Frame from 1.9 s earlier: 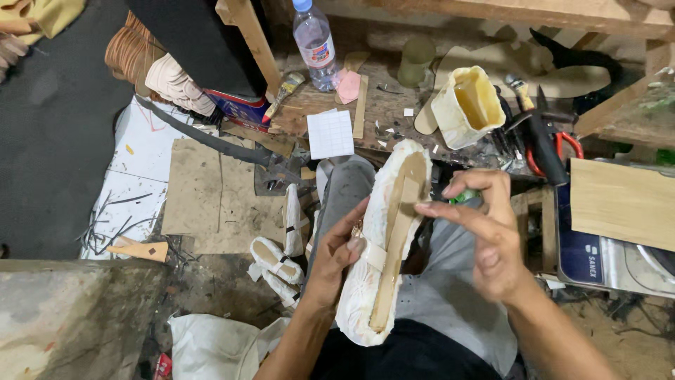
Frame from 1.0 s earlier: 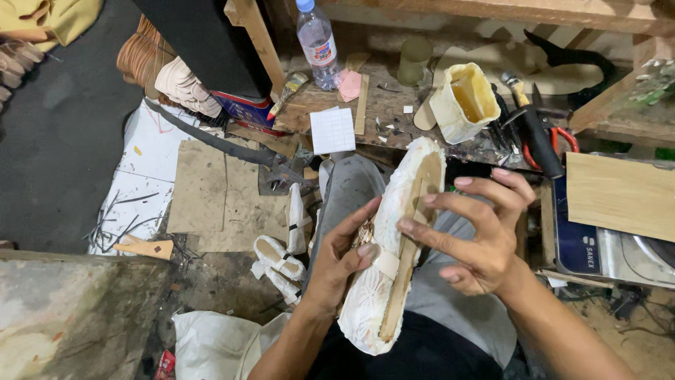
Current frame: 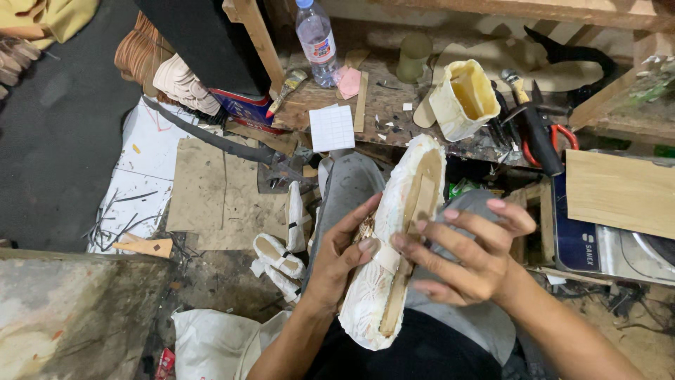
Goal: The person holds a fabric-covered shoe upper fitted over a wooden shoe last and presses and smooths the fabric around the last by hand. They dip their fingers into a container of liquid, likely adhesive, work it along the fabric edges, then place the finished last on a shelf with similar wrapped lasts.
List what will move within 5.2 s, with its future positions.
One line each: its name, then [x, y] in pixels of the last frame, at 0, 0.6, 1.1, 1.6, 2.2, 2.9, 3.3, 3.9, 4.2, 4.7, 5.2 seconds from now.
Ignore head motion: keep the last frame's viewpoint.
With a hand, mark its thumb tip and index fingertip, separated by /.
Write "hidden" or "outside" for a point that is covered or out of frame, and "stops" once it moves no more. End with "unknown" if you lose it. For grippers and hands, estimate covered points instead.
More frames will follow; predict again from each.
shoe last wrapped in white fabric: [393, 242] [369, 234] [366, 220] [393, 225] [391, 224] [390, 222] [392, 223] [393, 229] [391, 227] [361, 200] [350, 212]
left hand: [370, 245]/[379, 200] [368, 248]/[349, 201] [326, 232]/[354, 194] [363, 248]/[376, 191] [367, 237]/[373, 189] [363, 233]/[373, 189] [362, 239]/[375, 191] [362, 243]/[378, 195] [361, 238]/[375, 194] [382, 237]/[334, 184] [332, 241]/[326, 188]
right hand: [412, 286]/[403, 240] [468, 83]/[474, 88] [468, 108]/[483, 125] [490, 228]/[408, 194] [424, 291]/[394, 229] [405, 287]/[394, 245] [406, 284]/[392, 250] [413, 269]/[394, 238] [413, 274]/[395, 241] [426, 242]/[399, 221] [477, 142]/[458, 134]

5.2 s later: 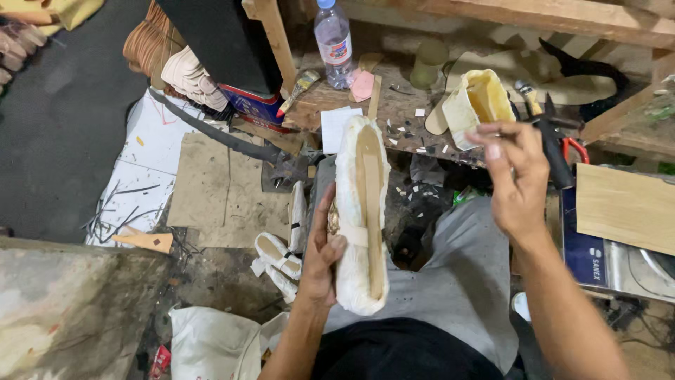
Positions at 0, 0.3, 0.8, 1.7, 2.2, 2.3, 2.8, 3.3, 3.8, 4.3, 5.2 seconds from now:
shoe last wrapped in white fabric: [362, 216] [359, 233] [379, 227] [386, 243] [383, 242] [381, 238] [367, 234] [392, 218] [387, 226] [384, 235] [372, 215]
left hand: [344, 246]/[337, 190] [318, 247]/[361, 214] [340, 233]/[375, 209] [353, 253]/[377, 211] [350, 250]/[378, 212] [345, 245]/[374, 213] [327, 241]/[364, 219] [355, 222]/[391, 207] [350, 232]/[384, 211] [348, 241]/[380, 208] [331, 213]/[391, 214]
right hand: [494, 152]/[473, 143] [466, 98]/[478, 108] [480, 176]/[422, 169] [426, 203]/[406, 186] [424, 194]/[419, 176] [427, 195]/[412, 180] [453, 112]/[479, 106] [442, 196]/[403, 199] [423, 216]/[399, 201] [423, 227]/[403, 214] [492, 236]/[526, 188]

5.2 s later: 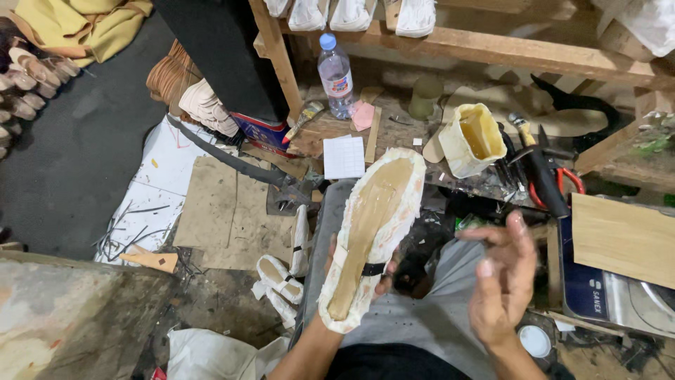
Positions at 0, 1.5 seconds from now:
shoe last wrapped in white fabric: [369, 239] [484, 58]
left hand: [330, 236]/[388, 238] [449, 65]/[453, 53]
right hand: [482, 262]/[515, 215] [444, 276]/[483, 260]

